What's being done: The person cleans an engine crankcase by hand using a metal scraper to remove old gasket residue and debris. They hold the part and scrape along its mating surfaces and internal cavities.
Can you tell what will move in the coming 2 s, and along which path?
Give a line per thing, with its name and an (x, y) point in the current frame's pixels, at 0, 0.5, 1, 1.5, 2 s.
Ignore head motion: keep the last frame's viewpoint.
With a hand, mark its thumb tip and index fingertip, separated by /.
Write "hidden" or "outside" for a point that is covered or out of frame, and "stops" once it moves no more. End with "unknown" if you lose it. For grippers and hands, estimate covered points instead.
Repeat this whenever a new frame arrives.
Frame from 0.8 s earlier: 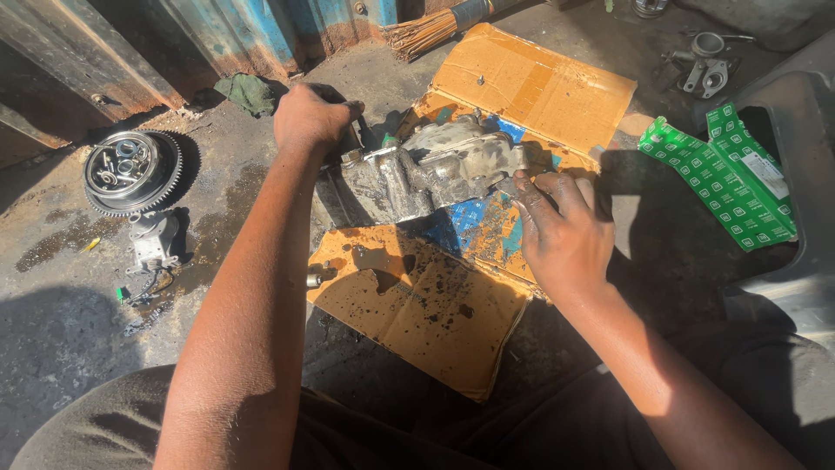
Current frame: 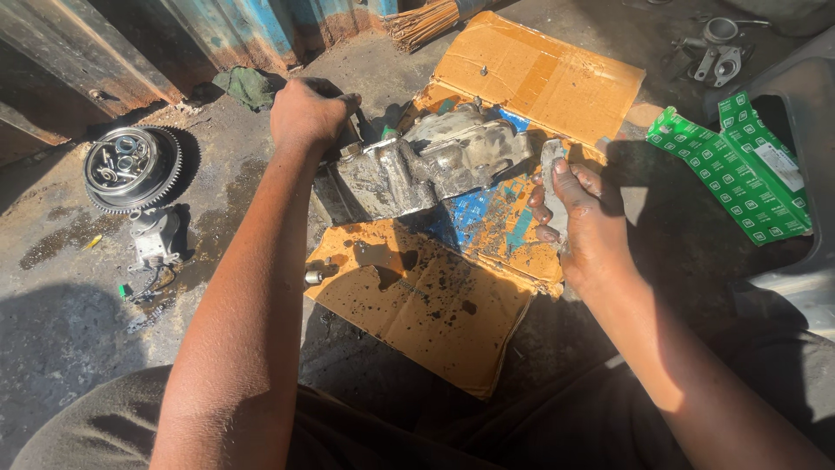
flat grey metal scraper: (555, 189) (518, 193) (500, 218) (561, 202) (527, 192)
right hand: (554, 166)/(543, 180) (519, 189)/(508, 203) (502, 210)/(493, 224) (576, 178)/(560, 179) (526, 193)/(514, 203)

